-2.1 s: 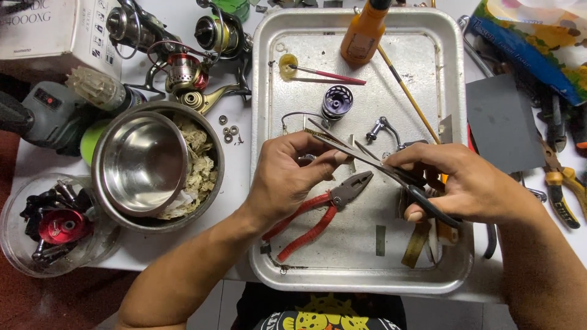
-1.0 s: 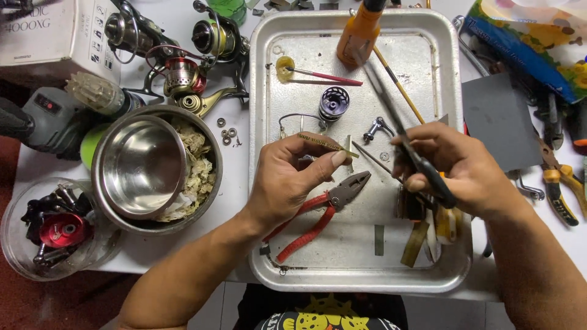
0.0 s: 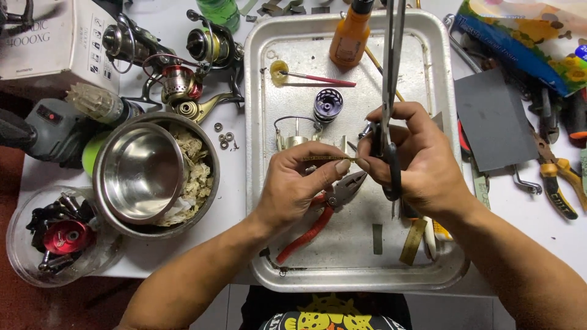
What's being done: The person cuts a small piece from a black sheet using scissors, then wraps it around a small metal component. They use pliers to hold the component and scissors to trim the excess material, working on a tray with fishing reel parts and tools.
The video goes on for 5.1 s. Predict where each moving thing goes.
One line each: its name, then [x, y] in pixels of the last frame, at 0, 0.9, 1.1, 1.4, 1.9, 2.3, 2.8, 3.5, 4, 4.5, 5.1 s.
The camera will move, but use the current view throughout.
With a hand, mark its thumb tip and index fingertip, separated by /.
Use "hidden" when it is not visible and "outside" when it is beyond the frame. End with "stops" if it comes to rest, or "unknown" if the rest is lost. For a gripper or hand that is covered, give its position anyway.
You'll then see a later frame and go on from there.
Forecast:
black-handled scissors: [388, 108] [371, 133] [396, 113] [366, 134] [375, 133] [365, 136] [360, 138] [368, 152] [375, 156] [395, 135] [392, 146]
thin sandpaper strip: [330, 158] [357, 192] [357, 165] [340, 148] [349, 155] [345, 157] [345, 159] [331, 151] [320, 182] [328, 167] [338, 151]
left hand: [344, 167]/[347, 159] [356, 198]/[360, 196] [352, 177]/[355, 175] [339, 158]/[340, 152] [339, 163]/[342, 154] [338, 163]/[342, 159] [335, 161]/[340, 157] [320, 152]/[321, 151] [323, 153]/[322, 149] [329, 181]/[319, 182] [336, 167]/[337, 156]
right hand: [361, 164]/[374, 119] [377, 186]/[371, 137] [378, 166]/[382, 117] [354, 180]/[360, 136] [362, 181]/[366, 136] [361, 180]/[360, 139] [360, 185]/[359, 141] [373, 207]/[363, 145] [368, 189]/[364, 150] [381, 166]/[388, 132] [389, 182]/[386, 142]

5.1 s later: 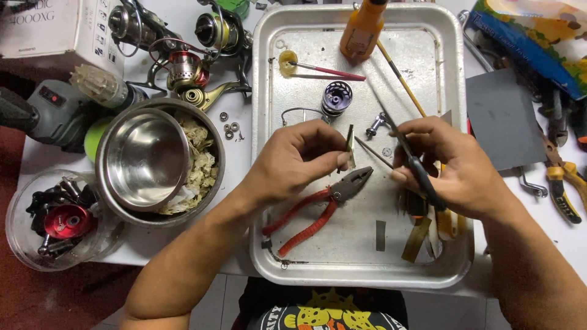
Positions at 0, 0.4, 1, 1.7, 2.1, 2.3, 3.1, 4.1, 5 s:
black-handled scissors: [403, 142] [438, 161] [437, 116] [441, 143] [438, 151] [440, 139] [406, 144] [397, 151] [397, 152]
thin sandpaper strip: [349, 144] [340, 128] [371, 164] [379, 194] [384, 190] [372, 188] [370, 170] [365, 164] [365, 164]
left hand: [346, 160]/[347, 149] [334, 145]/[327, 119] [353, 178]/[354, 140] [372, 194]/[386, 209] [375, 200]/[379, 208] [373, 189]/[372, 191] [365, 168]/[366, 164] [353, 161]/[353, 157] [356, 163]/[355, 158]
right hand: [398, 178]/[397, 137] [449, 200]/[430, 160] [401, 168]/[416, 126] [404, 184]/[409, 147] [400, 188]/[406, 153] [398, 179]/[411, 139] [377, 183]/[387, 148] [385, 189]/[385, 151] [385, 194]/[385, 154]

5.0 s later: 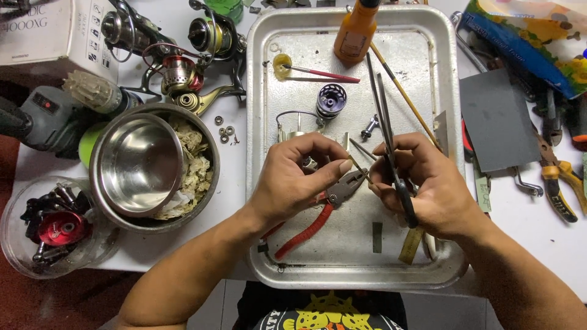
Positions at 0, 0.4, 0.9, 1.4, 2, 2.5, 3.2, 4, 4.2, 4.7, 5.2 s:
black-handled scissors: [391, 154] [390, 155] [365, 178] [365, 177] stops
left hand: [349, 167]/[348, 161] [348, 167]/[347, 162] [329, 150]/[328, 146] stops
right hand: [379, 197]/[378, 157] [375, 197]/[378, 156] [370, 232]/[351, 176] [363, 224]/[356, 174] [358, 220]/[360, 174] [358, 219]/[360, 175] [359, 219]/[359, 179] [361, 220]/[363, 183] [364, 226]/[354, 187] [357, 222]/[359, 182] [354, 218]/[360, 183]

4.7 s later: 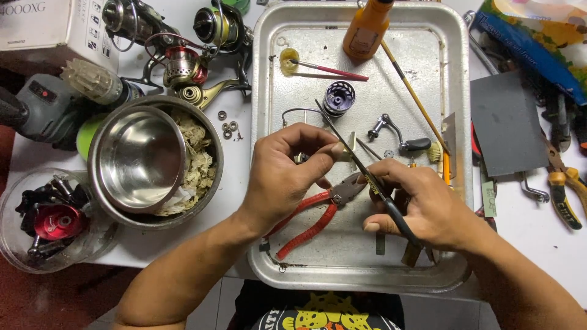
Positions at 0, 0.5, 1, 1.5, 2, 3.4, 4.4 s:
black-handled scissors: [371, 177] [369, 176] [368, 178] [390, 160] [393, 156] [439, 129] [446, 121]
thin sandpaper strip: [361, 170] [360, 168] [354, 171] [354, 157] [360, 173] [379, 178] [368, 177]
left hand: [341, 153]/[341, 147] [337, 153]/[340, 147] [338, 154]/[340, 146] [341, 150]/[338, 147] [355, 166]/[357, 159] [368, 189]/[365, 188] [361, 188]/[375, 165]
right hand: [364, 225]/[366, 184] [361, 221]/[367, 184] [362, 225]/[363, 186] [372, 190]/[377, 158] [365, 197]/[374, 158] [395, 173]/[410, 139] [400, 176]/[412, 139]

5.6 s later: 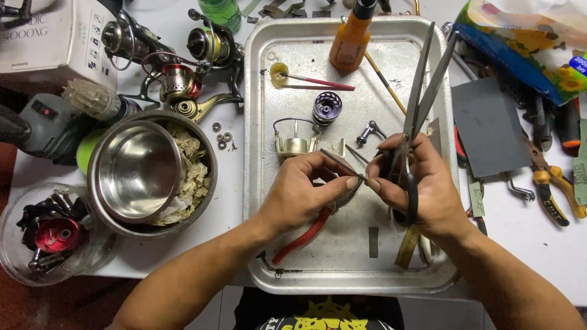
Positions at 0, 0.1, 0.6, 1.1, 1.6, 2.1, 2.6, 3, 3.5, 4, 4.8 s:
black-handled scissors: [407, 142] [406, 143] [402, 145] [400, 146] [388, 165] [370, 179] [369, 180] [369, 180] [368, 179] stops
thin sandpaper strip: [344, 165] [342, 166] [344, 162] [345, 162] [327, 149] [323, 149] [324, 149] [324, 149] [323, 148] stops
left hand: [357, 182]/[353, 179] [356, 182]/[354, 180] [359, 183]/[354, 183] [359, 184]/[355, 185] [343, 170]/[340, 168] [342, 169]/[340, 165] [342, 171]/[338, 166] [340, 172]/[338, 167] [338, 171]/[337, 166] [334, 171]/[337, 165] [333, 169]/[338, 162]
right hand: [373, 182]/[383, 150] [372, 182]/[381, 151] [368, 184]/[380, 151] [366, 184]/[379, 152] [389, 211]/[374, 173] [380, 230]/[362, 189] [377, 231]/[364, 187] [374, 228]/[363, 187] [373, 226]/[364, 185] stops

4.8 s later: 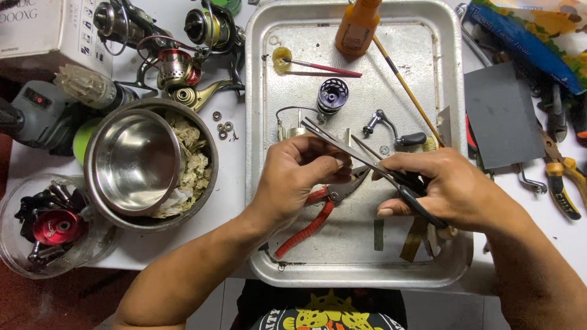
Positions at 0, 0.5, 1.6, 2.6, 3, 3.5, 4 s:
black-handled scissors: [375, 168] [377, 170] [378, 168] [410, 133] [399, 130] [394, 129] [394, 129]
thin sandpaper strip: [326, 138] [327, 138] [328, 144] [319, 142] [338, 134] [368, 133] [395, 132]
left hand: [340, 161]/[345, 153] [343, 164]/[346, 157] [346, 164]/[350, 157] [338, 163]/[335, 161] [340, 161]/[333, 156] [351, 191]/[350, 169] [348, 185]/[349, 157]
right hand: [380, 217]/[376, 178] [387, 222]/[374, 174] [382, 217]/[378, 177] [416, 159]/[439, 121] [409, 165]/[429, 139] [386, 171]/[391, 148] [400, 145]/[401, 139]

